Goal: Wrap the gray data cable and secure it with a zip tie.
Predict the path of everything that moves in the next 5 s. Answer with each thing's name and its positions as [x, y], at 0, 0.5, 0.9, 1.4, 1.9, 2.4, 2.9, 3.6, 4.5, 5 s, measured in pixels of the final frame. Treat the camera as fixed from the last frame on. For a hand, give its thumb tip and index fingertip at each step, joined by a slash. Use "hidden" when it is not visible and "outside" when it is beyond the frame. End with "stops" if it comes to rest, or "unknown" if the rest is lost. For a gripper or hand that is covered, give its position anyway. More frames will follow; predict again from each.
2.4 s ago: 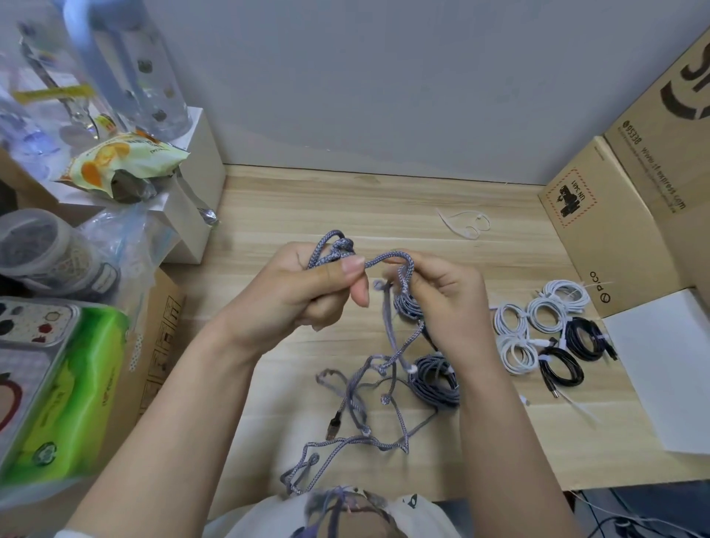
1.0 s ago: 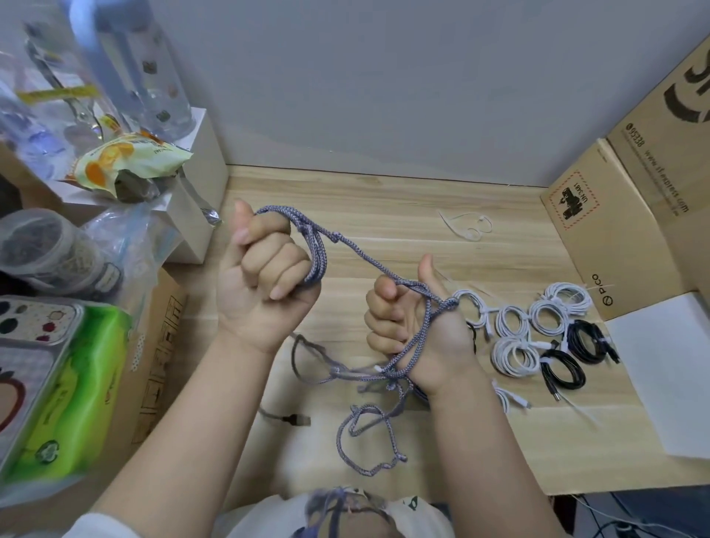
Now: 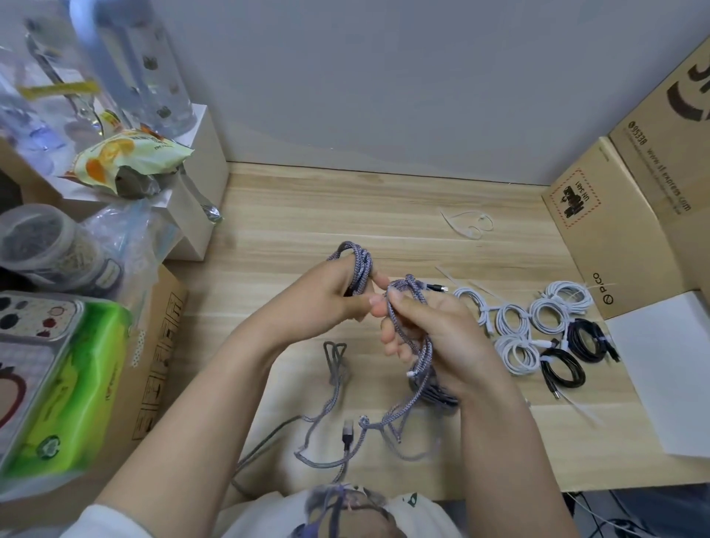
gray braided data cable: [362, 272] [347, 265] [347, 272] [337, 256] [320, 254] [339, 265] [336, 279] [335, 256] stops
left hand: [387, 301]/[387, 288] [360, 278]/[357, 281] [362, 286]/[366, 283] [376, 277]/[371, 285] [285, 212]/[291, 222] [332, 243]/[327, 260] [361, 292]/[356, 306] [322, 246]/[323, 267] [370, 266]/[365, 280] [339, 253]/[325, 271]
right hand: [385, 291]/[374, 306] [345, 315]/[364, 301] [400, 280]/[399, 289] [382, 302]/[384, 316] [331, 389]/[328, 324] [341, 299]/[343, 292] [375, 257]/[381, 272] [335, 315]/[354, 326] [349, 274]/[342, 299] [333, 309]/[337, 326]

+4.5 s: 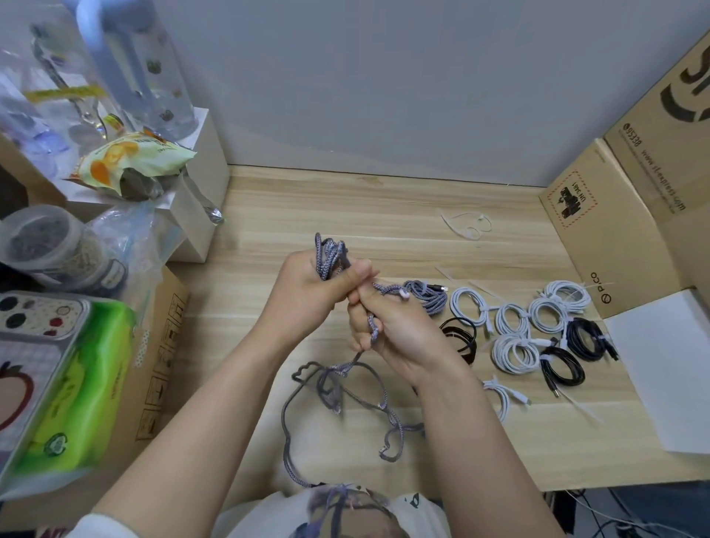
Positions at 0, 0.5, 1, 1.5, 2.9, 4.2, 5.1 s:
gray braided data cable: [331, 257] [334, 257] [319, 295] [319, 238] [335, 273] [320, 273] [341, 298]
left hand: [372, 264]/[367, 278] [340, 253]/[327, 270] [343, 303]/[321, 328] [240, 201]/[235, 218] [338, 248]/[342, 304] [306, 220]/[307, 209] [351, 269]/[332, 275]
right hand: [351, 273]/[345, 297] [336, 308]/[340, 324] [466, 220]/[390, 266] [389, 272]/[387, 294] [373, 277]/[377, 301] [357, 311]/[347, 328] [411, 283]/[404, 283]

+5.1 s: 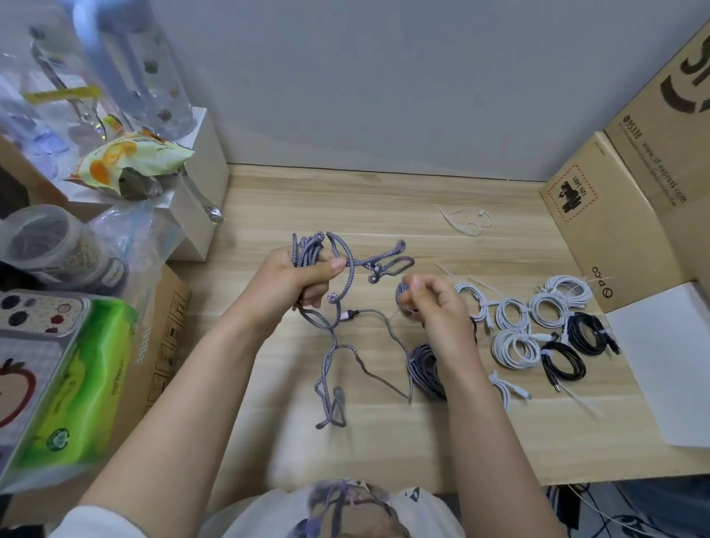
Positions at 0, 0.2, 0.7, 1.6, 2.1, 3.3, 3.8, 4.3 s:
gray braided data cable: [338, 294] [329, 280] [312, 262] [316, 224] [315, 223] [354, 244] [404, 246] [345, 247]
left hand: [347, 265]/[328, 272] [330, 245]/[319, 262] [315, 229]/[314, 240] [282, 219]/[279, 233] [304, 213]/[329, 229] [357, 223]/[373, 227] [389, 249]/[402, 272] [375, 250]/[384, 264]
right hand: [408, 279]/[401, 279] [379, 357]/[356, 341] [370, 303]/[370, 302] [366, 280]/[366, 293] [398, 252]/[400, 258] [412, 257]/[391, 256] unknown

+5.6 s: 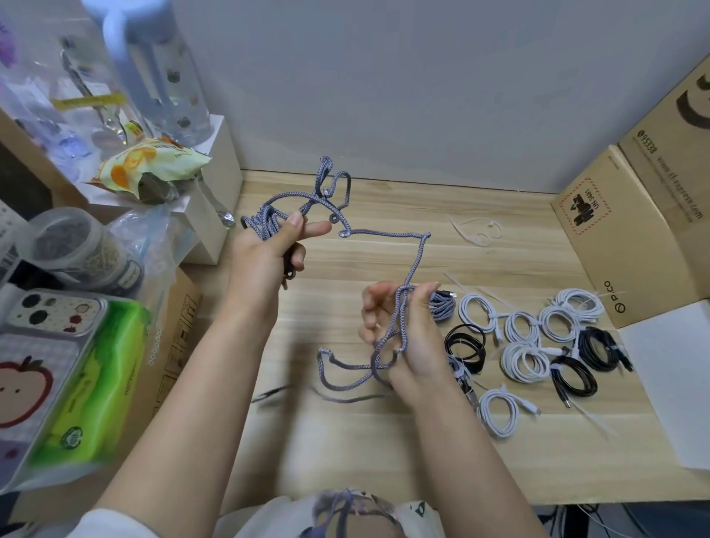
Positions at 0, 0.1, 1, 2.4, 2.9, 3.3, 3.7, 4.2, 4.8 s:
gray braided data cable: [344, 231] [352, 236] [356, 293] [263, 237] [330, 251] [315, 242] [348, 257] [335, 269] [335, 258]
left hand: [299, 207]/[324, 222] [308, 216]/[333, 229] [364, 286]/[358, 301] [272, 224]/[277, 235] [368, 252]/[367, 266] [341, 252]/[342, 260] [366, 273]/[357, 284] [367, 301]/[354, 307] [358, 266]/[348, 294]
right hand: [423, 274]/[363, 294] [412, 276]/[369, 280] [345, 318]/[342, 317] [419, 357]/[388, 337] [335, 291]/[349, 263] [401, 292]/[393, 275] [369, 283]/[380, 265] [396, 286]/[384, 274] [341, 279]/[347, 286]

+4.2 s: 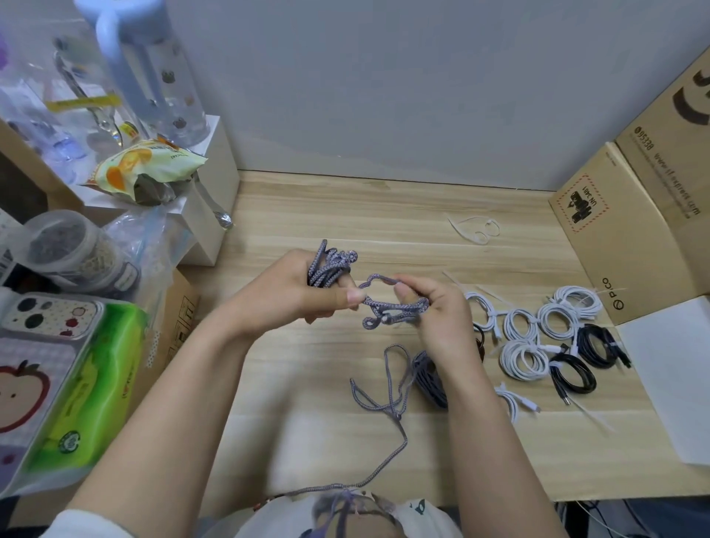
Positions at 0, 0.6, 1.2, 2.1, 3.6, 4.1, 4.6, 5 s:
gray braided data cable: [333, 270] [332, 259] [338, 267] [331, 275] [287, 278] [343, 288] [334, 248] [323, 257]
left hand: [365, 302]/[351, 308] [356, 267]/[345, 295] [364, 304]/[371, 304] [308, 275]/[306, 284] [285, 245]/[282, 250] [373, 316]/[364, 320] [366, 259]/[364, 272] [360, 259]/[359, 274]
right hand: [394, 286]/[382, 274] [338, 280]/[345, 287] [392, 278]/[400, 276] [487, 240]/[478, 282] [340, 335]/[394, 374] [409, 280]/[420, 316] [364, 281]/[351, 318] [382, 270]/[374, 293]

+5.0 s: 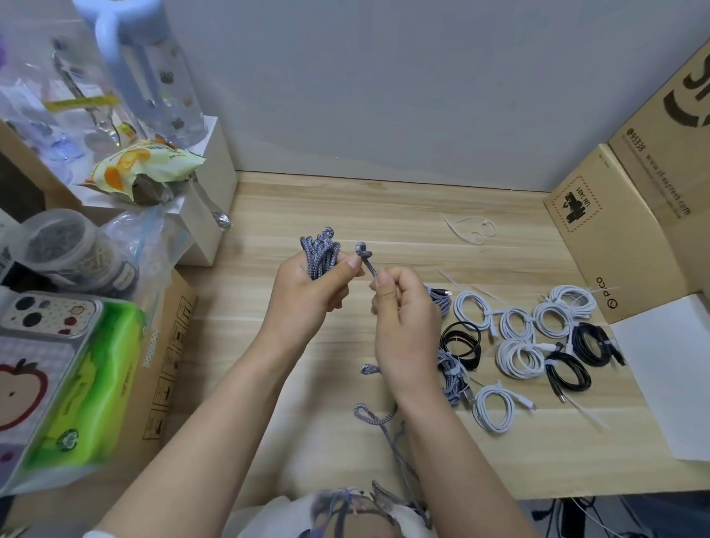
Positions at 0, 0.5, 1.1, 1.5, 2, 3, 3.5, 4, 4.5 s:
gray braided data cable: [322, 255] [329, 263] [319, 304] [346, 262] [320, 277] [353, 320] [327, 257] [359, 300] [381, 313]
left hand: [359, 257]/[357, 272] [354, 268]/[347, 289] [338, 317]/[300, 335] [311, 210]/[333, 229] [315, 220]/[334, 229] [348, 324]/[343, 354] [299, 180]/[318, 195] [377, 238]/[392, 267] [406, 309]/[385, 353]
right hand: [380, 268]/[372, 291] [347, 279]/[349, 315] [397, 273]/[394, 288] [350, 293]/[354, 311] [314, 359]/[318, 365] [374, 297]/[399, 291] [313, 340]/[322, 366] [336, 362]/[331, 345] [409, 325]/[414, 309]

